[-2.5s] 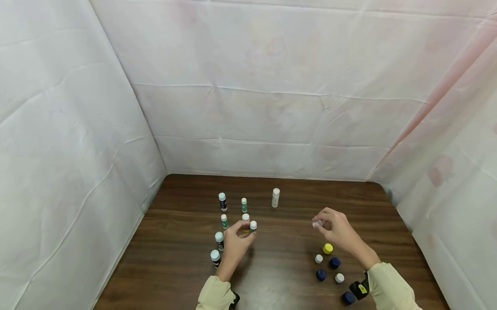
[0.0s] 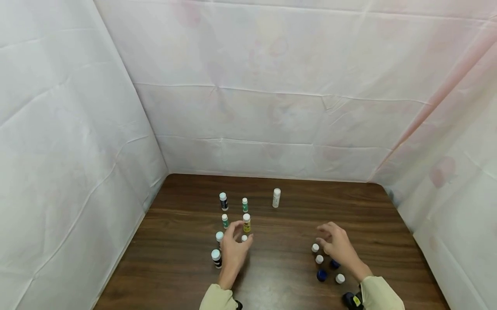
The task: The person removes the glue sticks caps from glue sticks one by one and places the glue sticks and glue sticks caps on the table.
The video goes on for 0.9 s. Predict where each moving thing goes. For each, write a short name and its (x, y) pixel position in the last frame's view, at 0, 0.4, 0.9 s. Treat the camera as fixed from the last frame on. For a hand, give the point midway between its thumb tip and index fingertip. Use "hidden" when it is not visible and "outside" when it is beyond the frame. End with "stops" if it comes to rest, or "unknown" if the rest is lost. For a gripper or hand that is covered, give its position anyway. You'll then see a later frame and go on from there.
left hand: (247, 231) (257, 221) (267, 207)
right hand: (317, 238) (318, 227) (315, 215)

